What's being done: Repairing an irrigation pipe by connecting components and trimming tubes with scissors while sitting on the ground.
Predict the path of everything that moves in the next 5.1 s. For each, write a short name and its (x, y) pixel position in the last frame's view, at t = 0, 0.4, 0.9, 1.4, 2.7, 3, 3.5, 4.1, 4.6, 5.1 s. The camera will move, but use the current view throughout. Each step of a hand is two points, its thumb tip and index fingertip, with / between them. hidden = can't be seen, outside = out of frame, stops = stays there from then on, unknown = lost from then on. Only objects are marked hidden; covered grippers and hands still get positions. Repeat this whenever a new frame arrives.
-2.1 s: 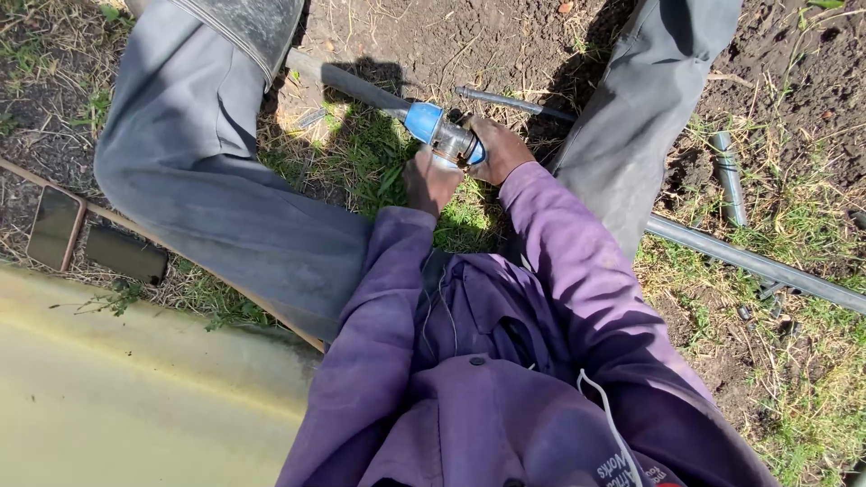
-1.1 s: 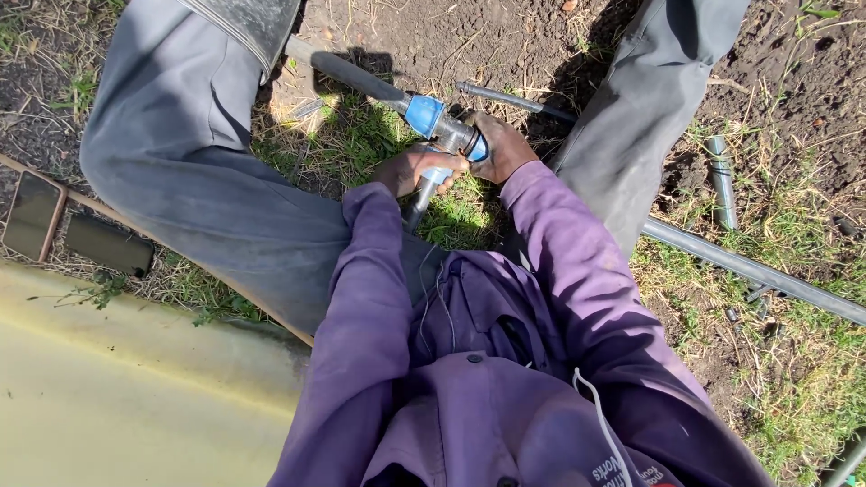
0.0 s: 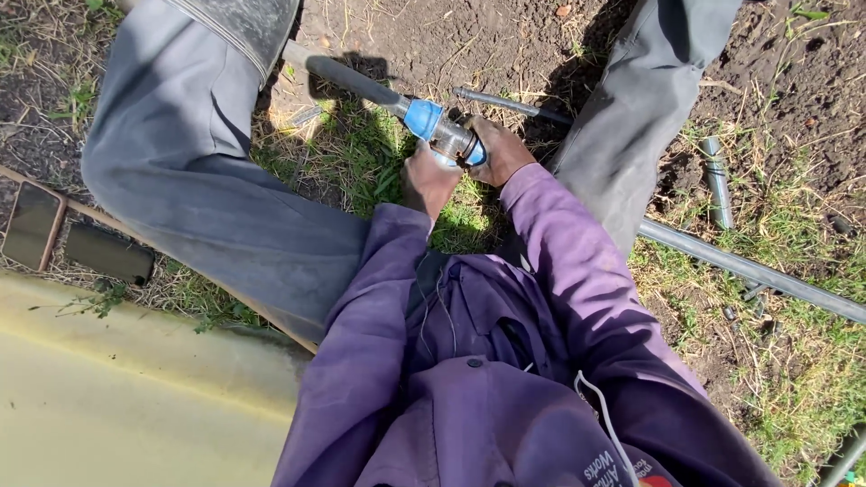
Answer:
left hand: (463, 178)/(442, 156) (458, 166)/(456, 175) (450, 176)/(443, 170) (453, 164)/(455, 171) (455, 172)/(435, 159) (453, 182)/(432, 164) (454, 181)/(430, 156) (429, 117)/(420, 118) (430, 86)/(424, 94) (421, 131)/(398, 82)
right hand: (479, 116)/(467, 130) (480, 119)/(466, 134) (478, 121)/(464, 134) (460, 159)/(458, 136) (471, 172)/(473, 123) (470, 166)/(470, 129) (465, 174)/(463, 128) stops

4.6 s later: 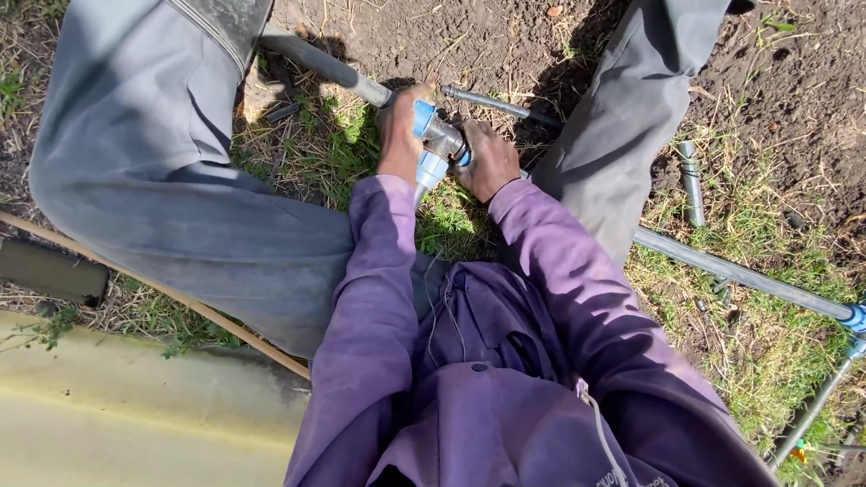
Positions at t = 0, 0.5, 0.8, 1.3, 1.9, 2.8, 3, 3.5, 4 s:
left hand: (428, 82)/(419, 90) (420, 129)/(398, 76) (395, 113)/(404, 104) (422, 161)/(425, 116) (409, 140)/(419, 127) (435, 137)/(444, 116) (436, 137)/(444, 119) (415, 138)/(430, 119) (403, 125)/(416, 113)
right hand: (461, 171)/(471, 120) (460, 170)/(469, 120) (467, 163)/(475, 117) (463, 176)/(469, 126) (459, 180)/(461, 137) (474, 174)/(475, 131) (473, 171)/(476, 132) (463, 175)/(483, 137) (479, 151)/(493, 144)

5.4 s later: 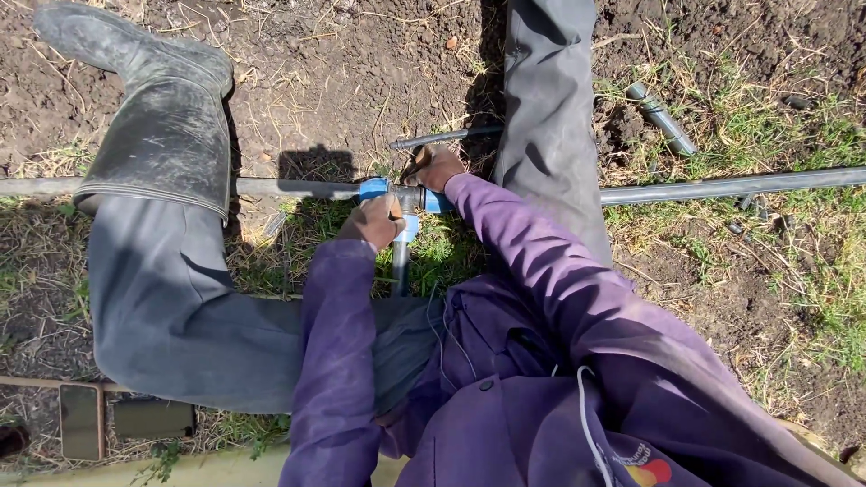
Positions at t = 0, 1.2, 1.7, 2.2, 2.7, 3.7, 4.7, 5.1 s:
short thin black tube: (448, 135) (397, 147) (360, 154) (391, 169) (411, 177) (368, 169) stops
left hand: (405, 223)/(394, 215) (385, 157)/(370, 138) (285, 141)/(286, 129) (333, 157)/(340, 123) (366, 177)/(370, 143) (294, 146)/(292, 129) stops
right hand: (408, 184)/(419, 169) (412, 162)/(413, 141) (432, 194)/(440, 183) (439, 217)/(449, 202) (433, 210)/(441, 192) (428, 208)/(444, 202) stops

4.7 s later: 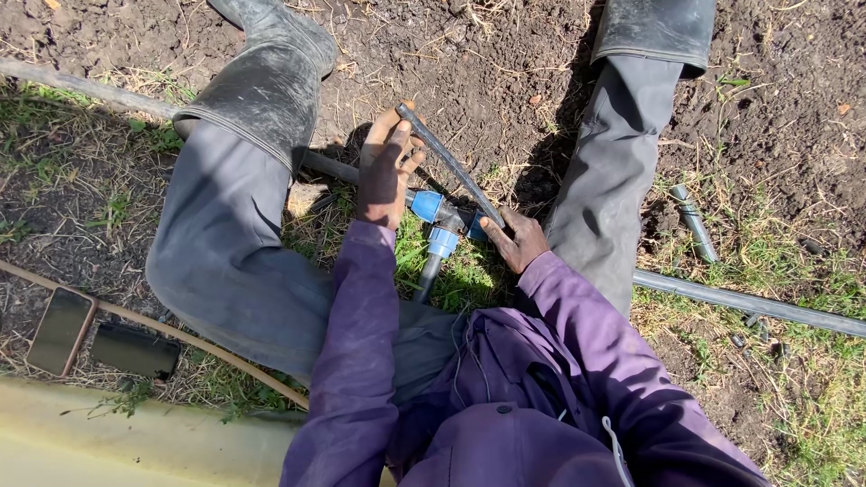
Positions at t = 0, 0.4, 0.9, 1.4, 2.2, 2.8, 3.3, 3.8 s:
short thin black tube: (453, 164) (454, 165) (454, 165) (452, 172) (444, 171) (444, 171) (446, 172) (444, 182)
left hand: (405, 127)/(407, 106) (408, 126)/(407, 109) (410, 125)/(406, 109) (413, 128)/(404, 114) (398, 122)/(394, 116) (398, 122)/(394, 116) (404, 125)/(393, 114) (387, 121)/(389, 119)

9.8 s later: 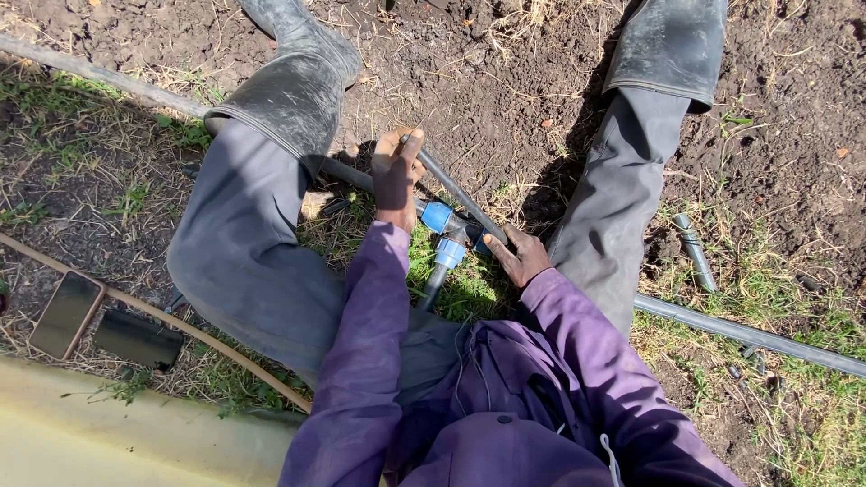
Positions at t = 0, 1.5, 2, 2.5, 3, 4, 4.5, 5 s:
short thin black tube: (456, 192) (465, 187) (463, 185) (463, 190) (464, 175) (486, 162) stops
left hand: (417, 133)/(412, 133) (412, 131)/(409, 122) (422, 133)/(408, 129) (428, 133)/(420, 130) (441, 119)/(437, 122) (476, 222)/(476, 201) (444, 240)/(451, 197) (456, 253)/(444, 211)
right hand: (487, 240)/(500, 244) (485, 238)/(499, 242) (486, 235)/(498, 241) (487, 238)/(501, 244) (486, 236)/(499, 246) (493, 207)/(503, 212) (482, 257)/(494, 221) (485, 248)/(487, 214)

